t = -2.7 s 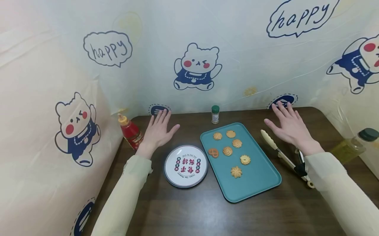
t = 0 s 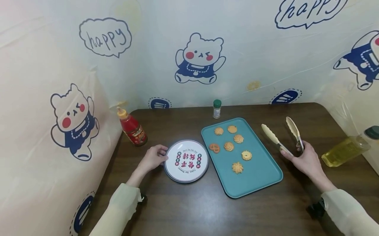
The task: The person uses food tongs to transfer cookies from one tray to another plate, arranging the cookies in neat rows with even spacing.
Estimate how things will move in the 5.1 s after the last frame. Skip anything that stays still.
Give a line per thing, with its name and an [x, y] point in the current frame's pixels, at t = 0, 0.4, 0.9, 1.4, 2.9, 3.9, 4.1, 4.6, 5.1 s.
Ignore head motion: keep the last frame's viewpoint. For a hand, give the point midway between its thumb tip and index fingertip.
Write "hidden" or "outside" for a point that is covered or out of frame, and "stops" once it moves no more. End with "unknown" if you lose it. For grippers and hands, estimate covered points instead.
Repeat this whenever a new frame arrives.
metal tongs with cream tips: [288, 142] [281, 134] [264, 128] [255, 130] [251, 129] [213, 140] [208, 143] [201, 148] [200, 149]
round scalloped cookie: [232, 129] [232, 129] [232, 129] [232, 129] [230, 125] [193, 138] [188, 142] [182, 148] [182, 149]
right hand: [286, 148] [279, 137] [262, 129] [251, 131] [247, 129] [209, 141] [204, 145] [197, 150] [195, 151]

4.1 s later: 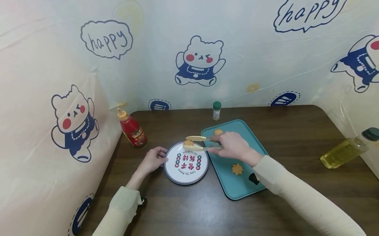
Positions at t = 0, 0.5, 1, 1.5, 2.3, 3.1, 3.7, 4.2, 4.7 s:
metal tongs with cream tips: [208, 144] [201, 149] [200, 151] [202, 148] [238, 136] [259, 145] [260, 147] [260, 147] [254, 143]
round scalloped cookie: [188, 144] [182, 149] stops
round ridged cookie: [238, 140] [238, 140] [238, 140] [238, 140] [238, 140] [238, 140] [238, 139] [238, 139] [232, 136]
right hand: [204, 146] [197, 151] [195, 152] [197, 150] [237, 138] [258, 146] [259, 148] [259, 148] [252, 145]

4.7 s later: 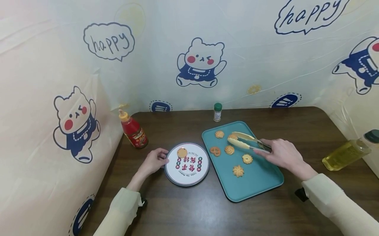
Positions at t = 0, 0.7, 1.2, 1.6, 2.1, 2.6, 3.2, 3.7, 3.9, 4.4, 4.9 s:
metal tongs with cream tips: [255, 144] [228, 145] [217, 150] [213, 152] [213, 152] [213, 152] [217, 150] [227, 145] [232, 145] [251, 149] [269, 163]
round ridged cookie: [233, 137] [207, 141] [197, 147] [194, 150] stops
right hand: [253, 146] [226, 147] [216, 151] [211, 154] [211, 154] [211, 154] [214, 152] [225, 147] [230, 146] [252, 151] [268, 164]

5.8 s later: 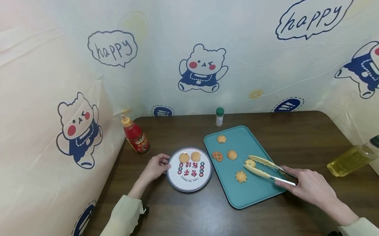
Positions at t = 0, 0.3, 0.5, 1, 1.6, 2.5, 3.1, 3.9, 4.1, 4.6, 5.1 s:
metal tongs with cream tips: [274, 172] [274, 173] [274, 172] [275, 172] [277, 170] [272, 168] [242, 160] [207, 165] [202, 167] [198, 168] [197, 168]
pale swirl cookie with dark centre: [250, 163] [250, 164] [250, 163] [251, 162] [253, 160] [248, 157] [218, 153] [185, 164] [181, 167] [177, 168] [176, 169]
right hand: [274, 175] [274, 175] [274, 175] [274, 175] [276, 174] [272, 169] [240, 162] [204, 166] [199, 169] [194, 170] [193, 170]

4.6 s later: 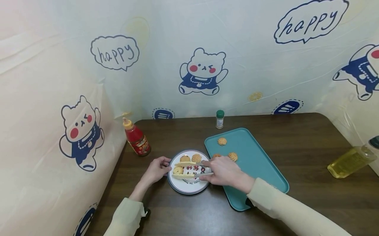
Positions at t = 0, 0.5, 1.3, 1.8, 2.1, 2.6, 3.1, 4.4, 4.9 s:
metal tongs with cream tips: [199, 170] [198, 170] [207, 164] [233, 161] [248, 165] [265, 176] [267, 180] [263, 176] [242, 168]
flower-shaped cookie: [242, 179] [242, 179] [242, 179] [242, 179] [242, 179] [242, 179] [242, 179] [237, 174] [216, 167]
right hand: [195, 172] [194, 172] [205, 165] [231, 164] [248, 168] [265, 179] [269, 182] [264, 179] [241, 170]

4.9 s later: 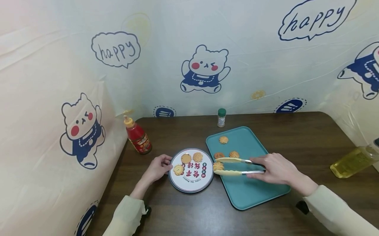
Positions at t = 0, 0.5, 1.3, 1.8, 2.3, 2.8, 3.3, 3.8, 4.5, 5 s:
metal tongs with cream tips: [243, 167] [226, 164] [213, 167] [212, 166] [212, 166] [220, 161] [239, 156] [253, 158] [258, 160] [258, 160]
flower-shaped cookie: [218, 167] [203, 165] [193, 168] stops
right hand: [243, 169] [226, 166] [212, 168] [212, 167] [211, 166] [219, 163] [239, 158] [253, 160] [258, 161] [258, 162]

